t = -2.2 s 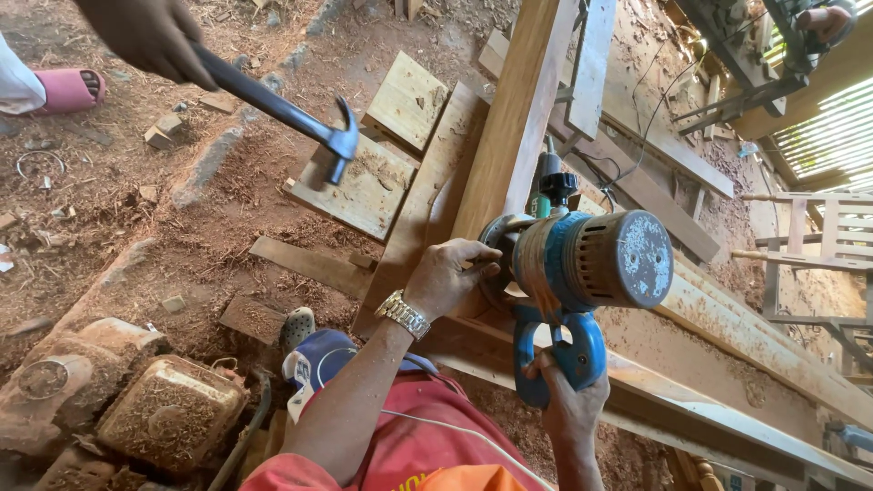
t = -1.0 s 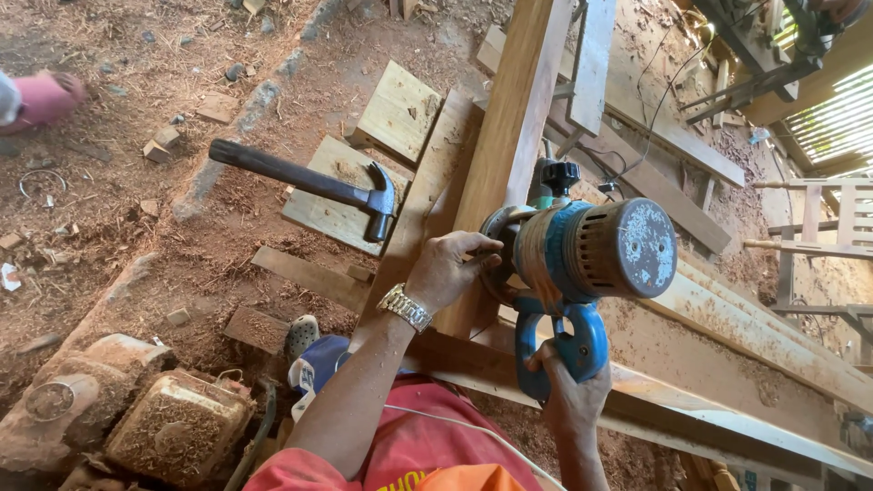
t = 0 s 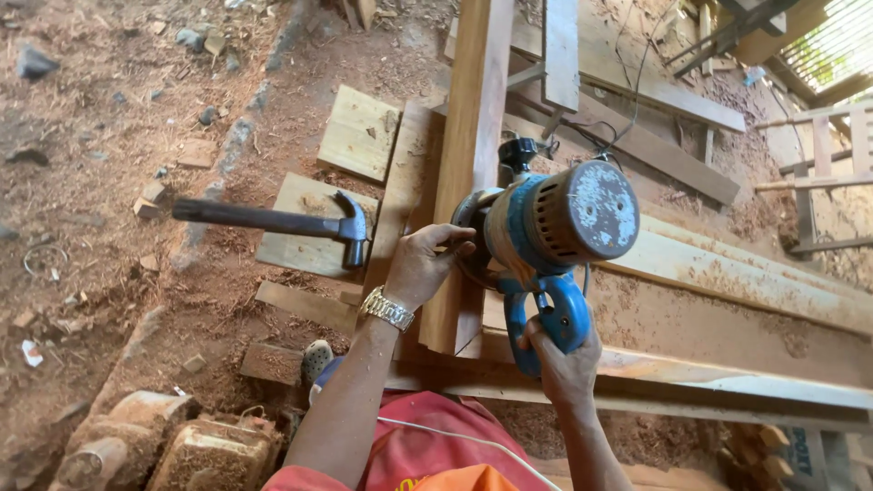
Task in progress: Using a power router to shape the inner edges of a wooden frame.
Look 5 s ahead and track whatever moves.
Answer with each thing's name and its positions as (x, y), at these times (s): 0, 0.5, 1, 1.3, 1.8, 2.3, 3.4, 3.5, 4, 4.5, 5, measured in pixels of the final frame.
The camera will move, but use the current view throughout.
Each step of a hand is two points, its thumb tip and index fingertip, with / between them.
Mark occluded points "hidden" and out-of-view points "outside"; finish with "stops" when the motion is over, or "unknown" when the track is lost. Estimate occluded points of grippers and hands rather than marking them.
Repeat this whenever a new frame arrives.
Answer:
blue power router: (537, 232) (539, 228) (537, 221) (536, 217) (541, 213) (541, 200) (539, 183) (537, 183) (534, 176) (533, 176) (541, 107)
left hand: (471, 245)/(473, 231) (472, 245)/(472, 228) (472, 242)/(471, 224) (467, 239)/(471, 222) (469, 234)/(472, 217) (470, 223)/(472, 206) (474, 206)/(473, 190) (472, 207)/(471, 190) (471, 201)/(470, 187) (462, 195)/(465, 181) (481, 134)/(481, 118)
right hand: (533, 326)/(548, 289) (529, 321)/(552, 289) (529, 316)/(555, 279) (530, 312)/(555, 273) (535, 309)/(564, 263) (526, 295)/(553, 259) (531, 270)/(558, 234) (529, 270)/(553, 234) (523, 264)/(552, 230) (522, 259)/(538, 237) (541, 194)/(554, 170)

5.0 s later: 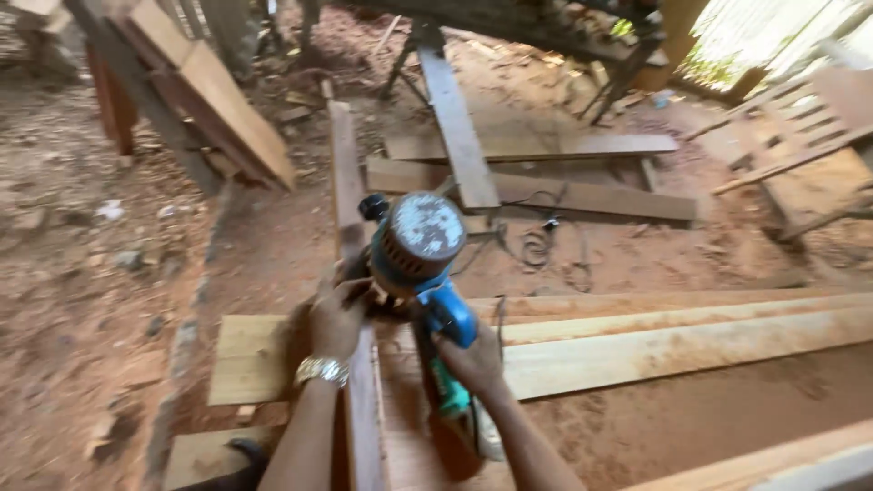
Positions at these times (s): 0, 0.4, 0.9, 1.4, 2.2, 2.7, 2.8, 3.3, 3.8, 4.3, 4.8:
blue power router: (413, 255) (404, 229) (421, 219) (560, 234) (860, 308) (730, 228) (675, 209) (416, 202) (399, 214) (404, 216) (407, 215)
green angle grinder: (452, 390) (452, 390) (452, 390) (478, 399) (592, 489) (624, 430) (624, 436) hidden hidden hidden hidden
left hand: (368, 295)/(364, 281) (363, 271)/(361, 260) (433, 387)/(433, 375) (477, 374)/(483, 374) outside/(573, 471) outside outside (352, 281)/(323, 250) (364, 250)/(357, 238) (370, 250)/(362, 241) (371, 251)/(363, 242)
right hand: (437, 336)/(446, 306) (424, 300)/(431, 266) (445, 292)/(453, 262) (567, 329)/(578, 299) (836, 393)/outside (712, 330)/(748, 289) (660, 324)/(691, 281) (440, 280)/(450, 247) (420, 289)/(429, 256) (421, 289)/(427, 263) (421, 293)/(424, 265)

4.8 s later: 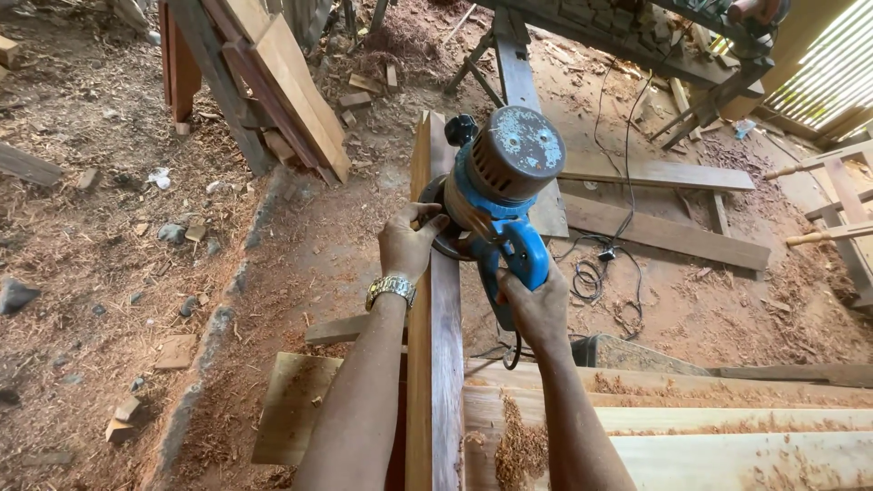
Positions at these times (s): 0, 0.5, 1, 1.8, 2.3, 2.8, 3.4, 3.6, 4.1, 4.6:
blue power router: (496, 184) (496, 191) (494, 194) (490, 200) (491, 202) (493, 204) (494, 203) (494, 206) stops
left hand: (446, 219)/(437, 209) (442, 220)/(434, 213) (441, 225)/(436, 217) (438, 229)/(435, 220) (440, 229)/(436, 221) (441, 230)/(437, 222) (443, 232)/(437, 224) stops
right hand: (503, 274)/(509, 243) (497, 279)/(505, 253) (496, 285)/(504, 255) (495, 287)/(503, 257) (497, 290)/(505, 261) stops

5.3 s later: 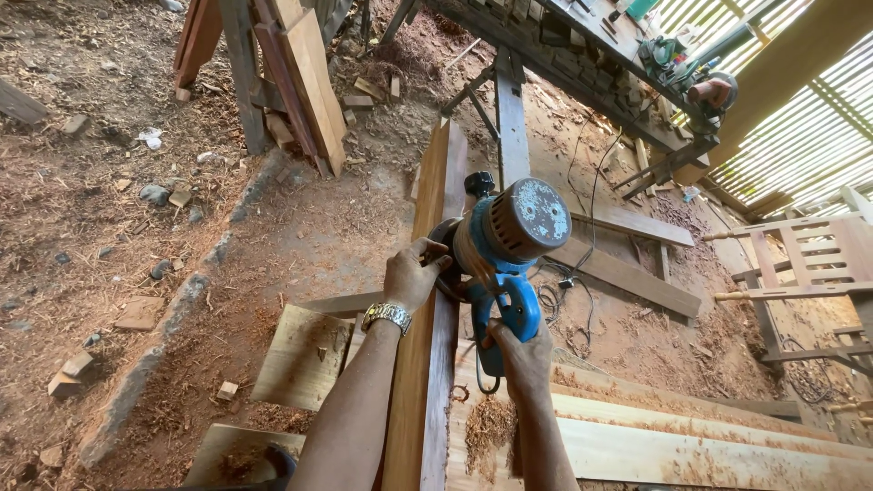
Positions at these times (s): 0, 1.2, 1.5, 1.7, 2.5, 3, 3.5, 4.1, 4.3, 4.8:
right hand: (493, 323)/(508, 293) (494, 327)/(502, 305) (495, 327)/(502, 311) (494, 328)/(503, 305) (497, 328)/(508, 299) stops

